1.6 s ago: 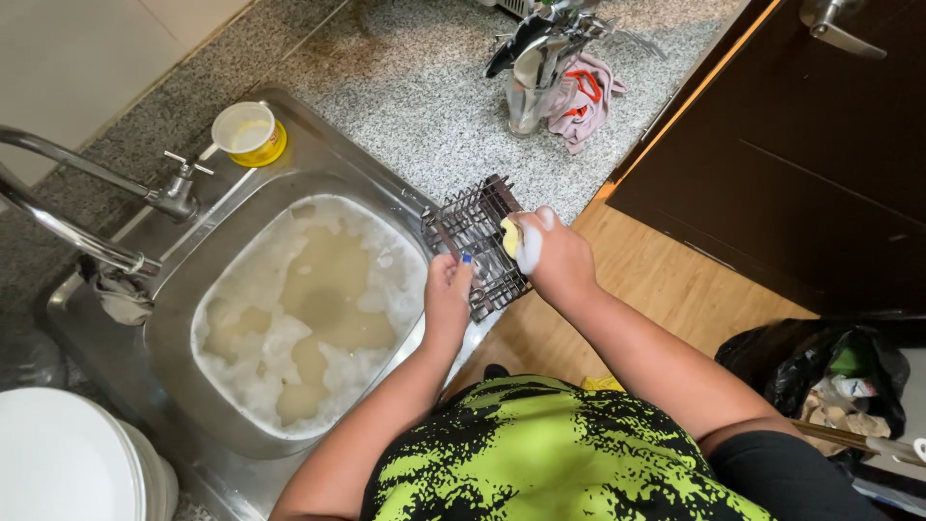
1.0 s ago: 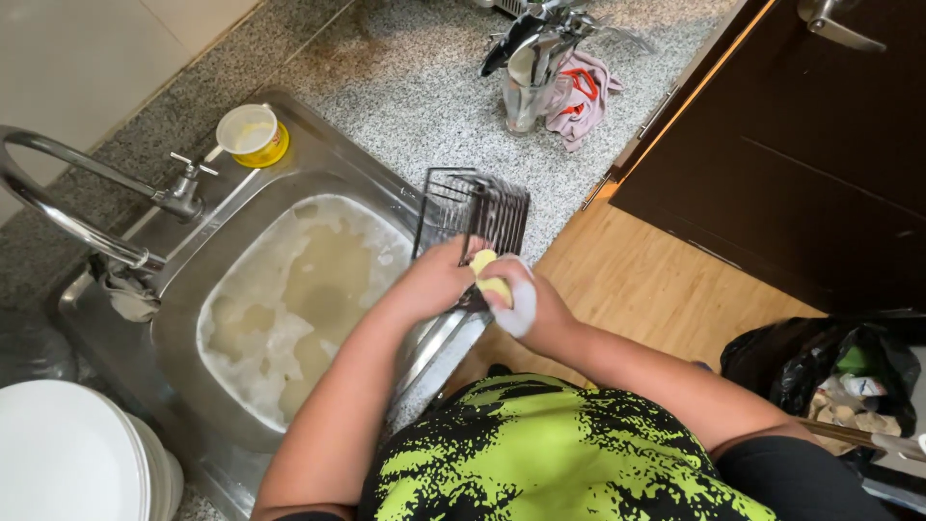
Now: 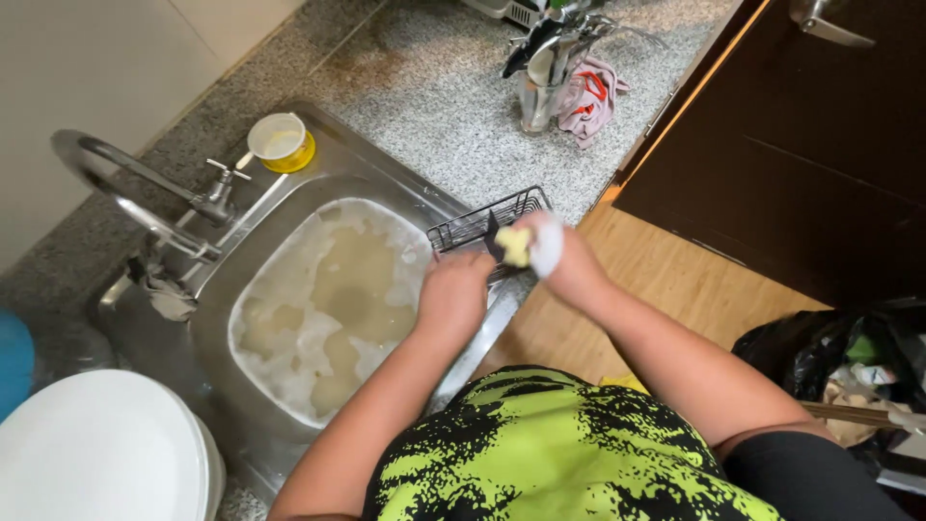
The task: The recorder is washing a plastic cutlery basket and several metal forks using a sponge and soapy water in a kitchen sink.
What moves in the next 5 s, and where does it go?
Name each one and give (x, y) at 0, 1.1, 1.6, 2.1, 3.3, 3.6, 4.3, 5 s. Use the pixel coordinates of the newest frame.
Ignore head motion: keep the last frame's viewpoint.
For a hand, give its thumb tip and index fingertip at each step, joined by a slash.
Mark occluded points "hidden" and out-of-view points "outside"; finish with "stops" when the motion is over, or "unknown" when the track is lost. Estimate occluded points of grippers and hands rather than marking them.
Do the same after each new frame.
dark brown wire cutlery basket: (489, 234) (485, 266) (487, 259) (486, 261) (499, 269) (503, 264) (501, 269) (476, 260)
yellow sponge: (512, 245) (443, 239) (417, 251) (431, 208) (443, 277) (446, 294) (471, 275) (496, 256)
left hand: (482, 275)/(490, 270) (457, 285)/(472, 294) (472, 288)/(476, 299) (483, 292)/(480, 270) (485, 319)/(446, 253) (486, 319)/(447, 251) (484, 314)/(448, 249) (466, 265)/(462, 211)
right hand: (522, 244)/(510, 234) (471, 232)/(458, 217) (428, 246)/(428, 238) (431, 214)/(433, 207) (442, 297)/(442, 299) (441, 299)/(439, 303) (454, 292)/(447, 298) (516, 243)/(504, 250)

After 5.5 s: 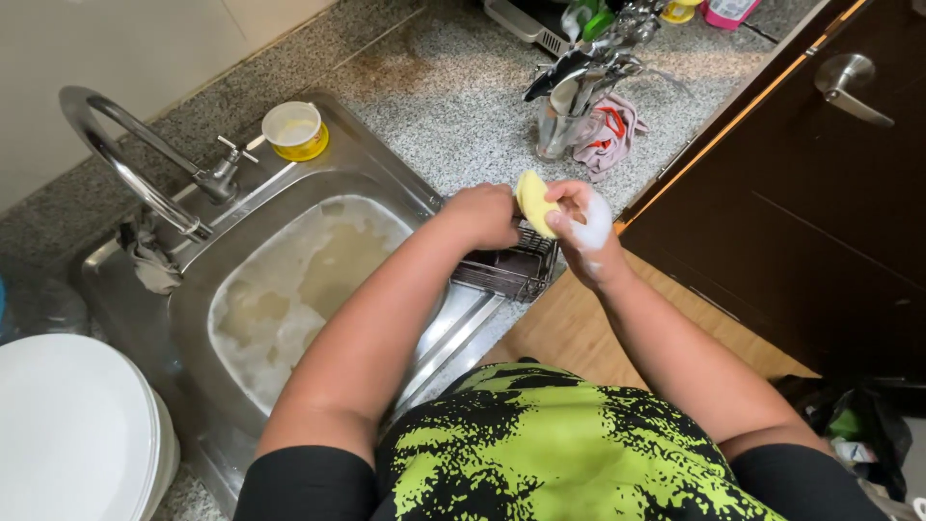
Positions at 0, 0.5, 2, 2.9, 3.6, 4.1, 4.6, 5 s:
dark brown wire cutlery basket: (503, 258) (498, 219) (488, 221) (508, 230) (518, 257) (504, 241) (504, 249) (498, 247)
yellow sponge: (535, 203) (559, 180) (489, 198) (529, 221) (575, 202) (572, 219) (566, 220) (558, 254)
left hand: (516, 231)/(506, 209) (491, 203)/(482, 214) (496, 263)/(494, 268) (487, 239)/(486, 244) (491, 237)/(478, 240) (495, 195)/(492, 188) (445, 219)/(480, 238) (441, 180)/(462, 198)
right hand: (545, 216)/(547, 199) (565, 201)/(567, 177) (493, 228)/(497, 224) (511, 243)/(528, 257) (555, 203)/(553, 187) (549, 224)/(547, 211) (546, 225)/(545, 212) (545, 249)/(540, 237)

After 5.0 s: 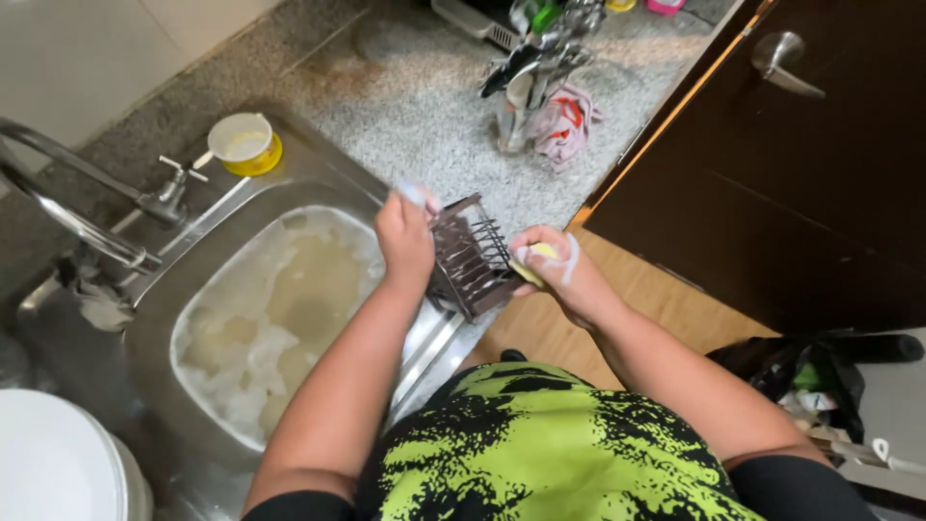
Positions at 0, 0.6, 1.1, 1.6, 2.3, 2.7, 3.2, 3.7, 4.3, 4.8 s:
dark brown wire cutlery basket: (472, 258) (475, 244) (481, 243) (486, 246) (488, 240) (484, 245) (490, 229) (503, 232) (454, 256) (429, 293)
yellow sponge: (532, 260) (463, 246) (472, 250) (505, 255) (485, 266) (489, 216) (459, 239) (547, 214) (487, 248) hidden
left hand: (409, 193)/(432, 209) (419, 168)/(447, 192) (431, 169)/(453, 190) (432, 172)/(453, 192) (440, 180)/(453, 194) (450, 181)/(455, 208) (452, 180)/(458, 205) (451, 179)/(463, 197) (401, 200)/(449, 199) (337, 236)/(383, 258)
right hand: (519, 256)/(514, 245) (462, 280)/(454, 242) (485, 266)/(460, 256) (515, 264)/(512, 246) (502, 273)/(496, 257) (501, 231)/(508, 219) (477, 242)/(484, 235) (557, 224)/(550, 209) (484, 251)/(477, 221) (458, 244)/(427, 227)

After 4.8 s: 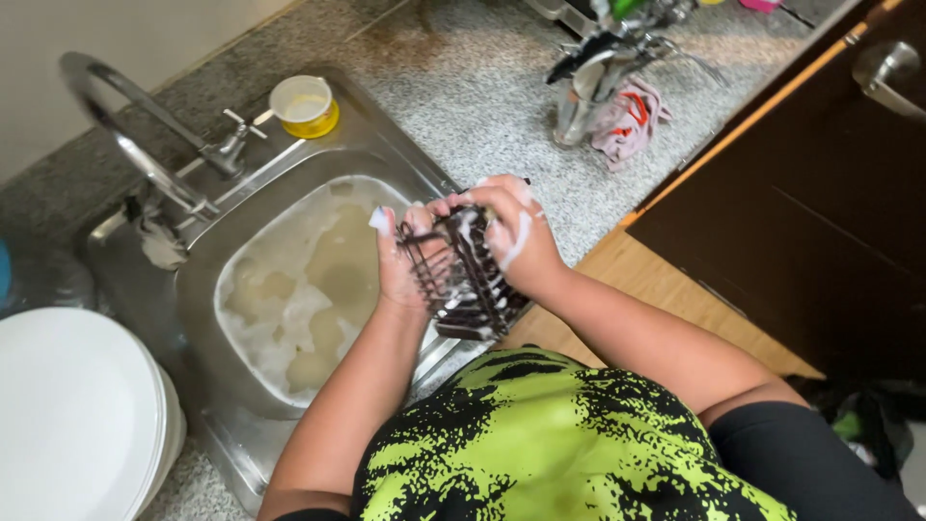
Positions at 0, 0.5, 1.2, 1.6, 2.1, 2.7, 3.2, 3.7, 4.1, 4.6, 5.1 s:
dark brown wire cutlery basket: (460, 271) (427, 237) (336, 248) (339, 262) (323, 257) (308, 254) (306, 253) (320, 266) (320, 261) (338, 257) (329, 251)
yellow sponge: hidden hidden (364, 207) (334, 95) (325, 90) stops
chrome cross-shaped tap handle: (245, 124) (245, 124) (245, 124) (245, 124) (263, 113) (259, 117) (254, 119) hidden hidden hidden hidden
left hand: (375, 206)/(418, 231) (370, 267)/(396, 237) (337, 297)/(328, 271) (338, 316)/(339, 285) (323, 295)/(328, 284) (312, 289)/(314, 281) (312, 289)/(299, 263) (330, 304)/(304, 271) (321, 302)/(314, 281) (318, 303)/(306, 279) (312, 299)/(316, 282)
right hand: (494, 224)/(464, 204) (427, 238)/(404, 250) (352, 197)/(347, 171) (348, 85)/(366, 74) (257, 123)/(266, 103) (260, 139)/(258, 111) (268, 143)/(258, 114) (276, 231)/(268, 218) (310, 248)/(305, 241) (262, 256)/(270, 213) (284, 277)/(263, 235)

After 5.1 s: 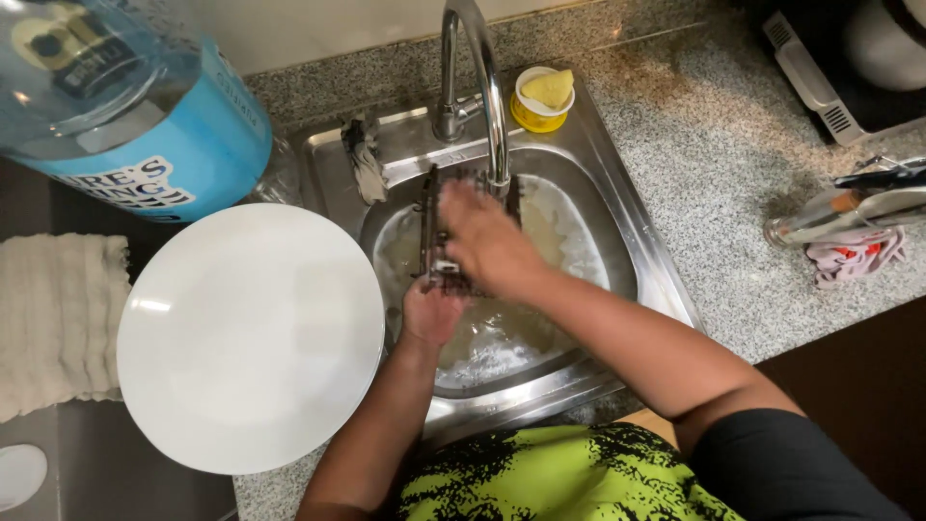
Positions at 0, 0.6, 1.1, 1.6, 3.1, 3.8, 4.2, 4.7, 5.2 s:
dark brown wire cutlery basket: (466, 234) (469, 237) (486, 242) (483, 239) (546, 217) (477, 231) (456, 234) (475, 245) (470, 241)
left hand: (431, 272)/(442, 258) (431, 274)/(441, 252) (438, 268)/(450, 269) (395, 262)/(444, 238) (482, 211)/(489, 218) (422, 237)/(443, 232) (427, 249)/(436, 261) (426, 258)/(440, 264) (415, 266)/(436, 257)
right hand: (453, 244)/(449, 198) (469, 204)/(489, 217) (519, 207)/(503, 214) (469, 255)/(464, 178) (522, 230)/(544, 146) (465, 278)/(447, 227) (469, 167)/(470, 195) (484, 154)/(465, 157) (488, 124)/(487, 116)

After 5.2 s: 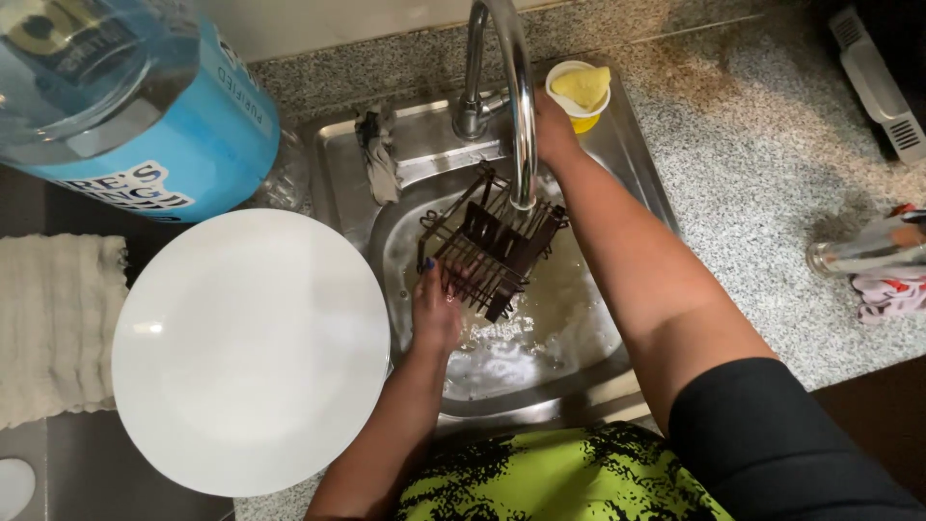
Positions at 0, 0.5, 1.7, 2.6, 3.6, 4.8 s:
dark brown wire cutlery basket: (492, 243) (483, 239) (469, 232) (491, 223) (531, 247) (523, 265)
left hand: (433, 265)/(455, 257) (425, 269)/(439, 259) (417, 256)/(432, 248) (437, 241)/(445, 268) (460, 244)/(460, 234) (486, 243)/(492, 237)
right hand: (520, 115)/(520, 106) (511, 95)/(520, 98) (550, 221)/(543, 187) (566, 228)/(568, 208) (561, 221)/(543, 209) (560, 249)/(561, 222)

